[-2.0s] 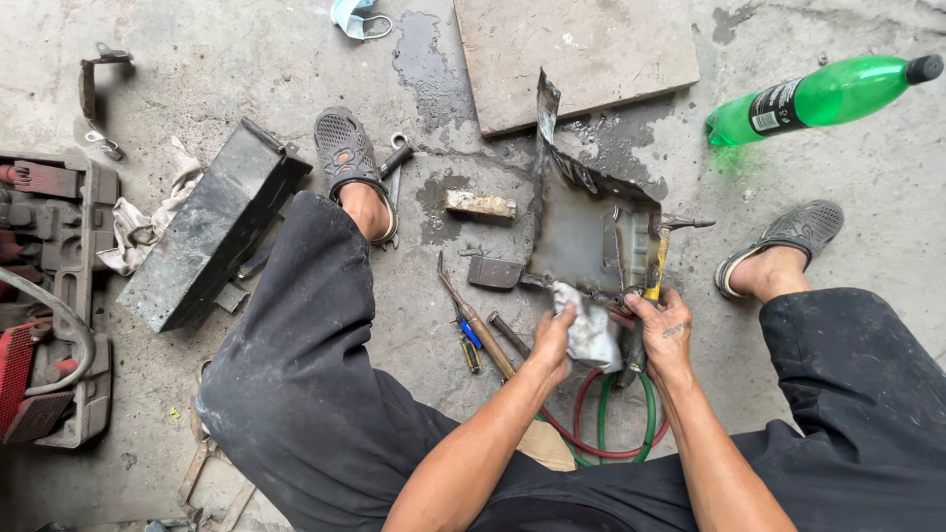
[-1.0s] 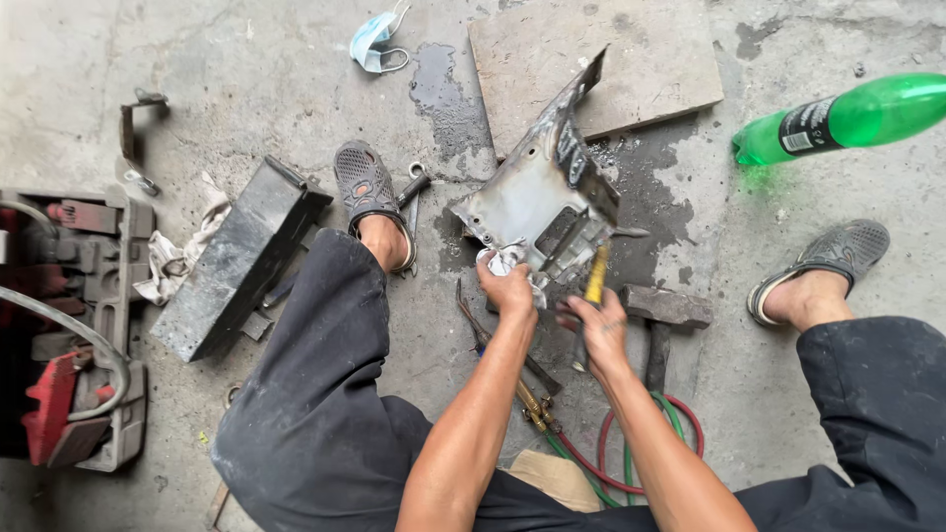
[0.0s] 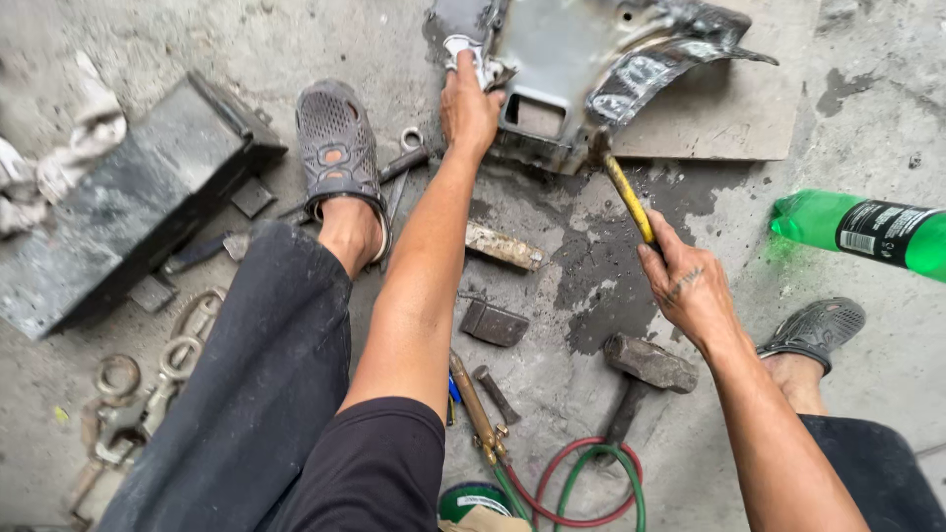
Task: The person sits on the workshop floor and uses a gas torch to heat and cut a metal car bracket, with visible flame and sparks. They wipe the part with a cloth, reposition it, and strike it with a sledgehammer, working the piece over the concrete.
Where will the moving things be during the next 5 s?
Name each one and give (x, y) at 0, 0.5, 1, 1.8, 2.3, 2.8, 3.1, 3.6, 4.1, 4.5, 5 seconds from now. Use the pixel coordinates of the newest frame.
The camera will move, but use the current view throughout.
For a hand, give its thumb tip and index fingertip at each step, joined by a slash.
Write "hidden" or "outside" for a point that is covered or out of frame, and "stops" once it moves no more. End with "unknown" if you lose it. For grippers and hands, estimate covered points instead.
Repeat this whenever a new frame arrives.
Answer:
bent metal car bracket: (591, 66) (600, 50) (605, 49) (602, 108) (638, 187) (689, 164) (676, 139) (543, 221) (554, 244) stops
yellow-handled hammer: (628, 199) (702, 211) (865, 236) (654, 319) (685, 265) (646, 227) (638, 223) (640, 303) (610, 254) (894, 327) (842, 285)
small white cloth: (473, 59) (492, 57) (500, 60) (510, 150) (562, 292) (621, 232) (569, 164) (442, 241) (473, 304) (501, 344) (502, 355)
left hand: (497, 91)/(469, 53) (488, 72)/(485, 61) (497, 69)/(492, 73) (527, 158)/(510, 142) (574, 266)/(558, 257) (642, 276)/(638, 210) (573, 217)/(569, 156) (474, 251)/(454, 229) (493, 289)/(487, 270) (478, 285)/(486, 273) (472, 297)/(478, 280)
right hand: (640, 252)/(648, 211) (857, 243)/(893, 189) (876, 226)/(849, 199) (634, 358)/(631, 354) (630, 285)/(636, 282) (592, 263)/(594, 251) (594, 257)/(594, 231) (611, 337)/(609, 324) (601, 288)/(610, 275) (749, 334)/(767, 317) (718, 308)/(713, 300)

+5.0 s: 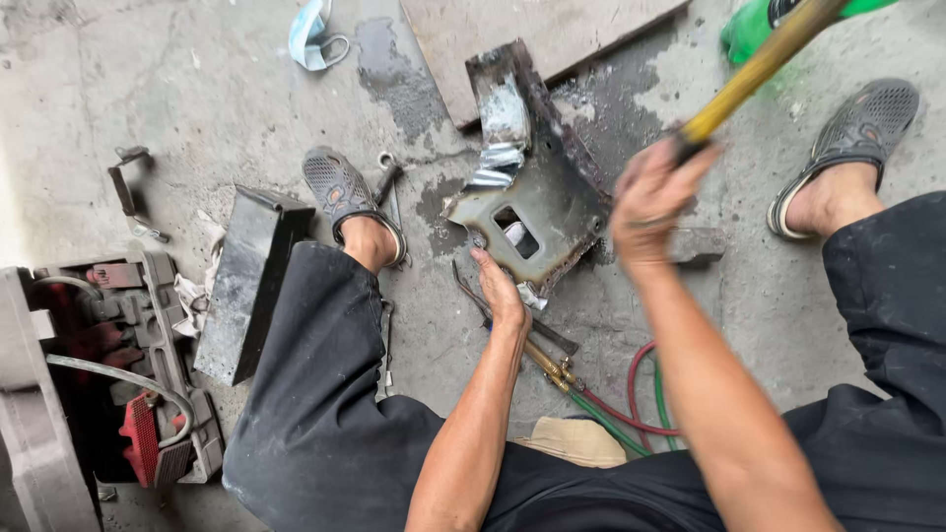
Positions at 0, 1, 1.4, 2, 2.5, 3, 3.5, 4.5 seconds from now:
bent metal car bracket: (532, 185) (508, 179) (490, 172) (496, 186) (489, 168) (505, 57) outside hidden
yellow-handled hammer: (746, 77) (590, 123) (619, 136) (571, 42) (631, 107) (714, 98) (749, 18) outside
small white cloth: (529, 296) (477, 268) (454, 275) (469, 288) (429, 234) (420, 53) outside hidden
left hand: (475, 256)/(488, 245) (454, 227)/(472, 233) (420, 205)/(441, 215) (424, 221)/(445, 226) (431, 210)/(438, 223) (440, 46)/(427, 52) outside unknown
right hand: (644, 160)/(651, 157) (600, 173)/(608, 170) (623, 183)/(629, 183) (561, 96)/(573, 84) (626, 161)/(626, 169) (690, 154)/(688, 165) (717, 95)/(733, 84) outside/(738, 3)

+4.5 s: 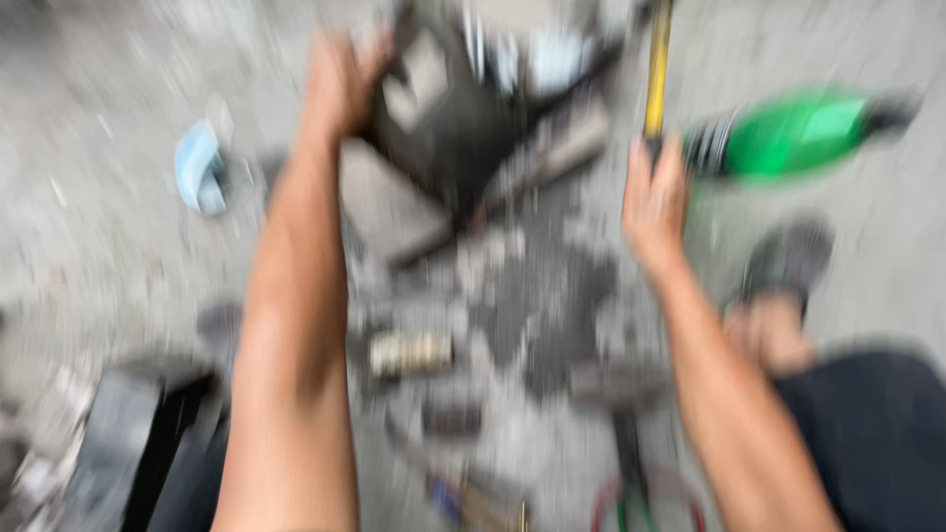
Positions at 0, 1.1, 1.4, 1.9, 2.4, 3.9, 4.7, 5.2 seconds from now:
bent metal car bracket: hidden (398, 297) (386, 268) (384, 251) (401, 266) (434, 286) (424, 276) (390, 280)
yellow-handled hammer: (658, 77) (547, 271) (511, 259) (470, 234) (477, 253) (599, 256) (530, 324) (568, 337)
small white cloth: hidden (310, 357) (330, 323) (365, 320) (360, 337) (465, 389) (471, 373) (406, 348)
right hand: (638, 150)/(651, 149) (555, 322)/(561, 322) (527, 319)/(536, 299) (491, 259)/(500, 250) (504, 300)/(516, 283) (597, 328)/(603, 335) (551, 355)/(563, 351) (567, 380)/(573, 384)

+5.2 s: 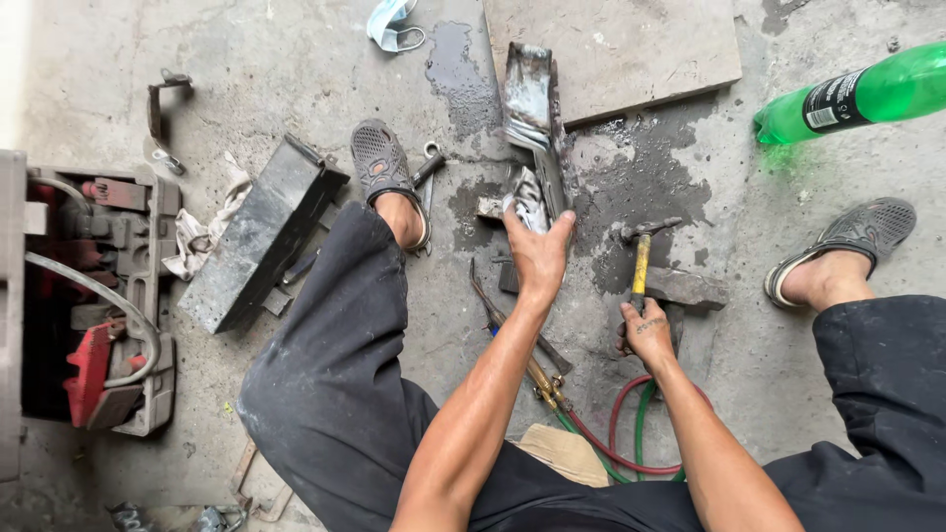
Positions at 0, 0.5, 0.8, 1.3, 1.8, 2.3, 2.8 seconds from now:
bent metal car bracket: (535, 140) (536, 161) (536, 164) (567, 183) (541, 201) stops
yellow-handled hammer: (640, 266) (577, 167) (627, 187) (648, 274) (625, 278) stops
small white cloth: (525, 204) (524, 238) (540, 240) (581, 244) (550, 287) (549, 285) (542, 279)
left hand: (567, 212)/(513, 197) (561, 249)/(510, 231) (586, 257)/(527, 234) (629, 265)/(563, 231) (594, 308)/(536, 271) (591, 311)/(537, 271) (579, 296)/(533, 267)
right hand: (627, 303)/(630, 310) (601, 223)/(605, 211) (635, 229)/(641, 230) (647, 305)/(643, 317) (620, 297)/(629, 281) (595, 317)/(593, 296) (581, 325)/(582, 310)

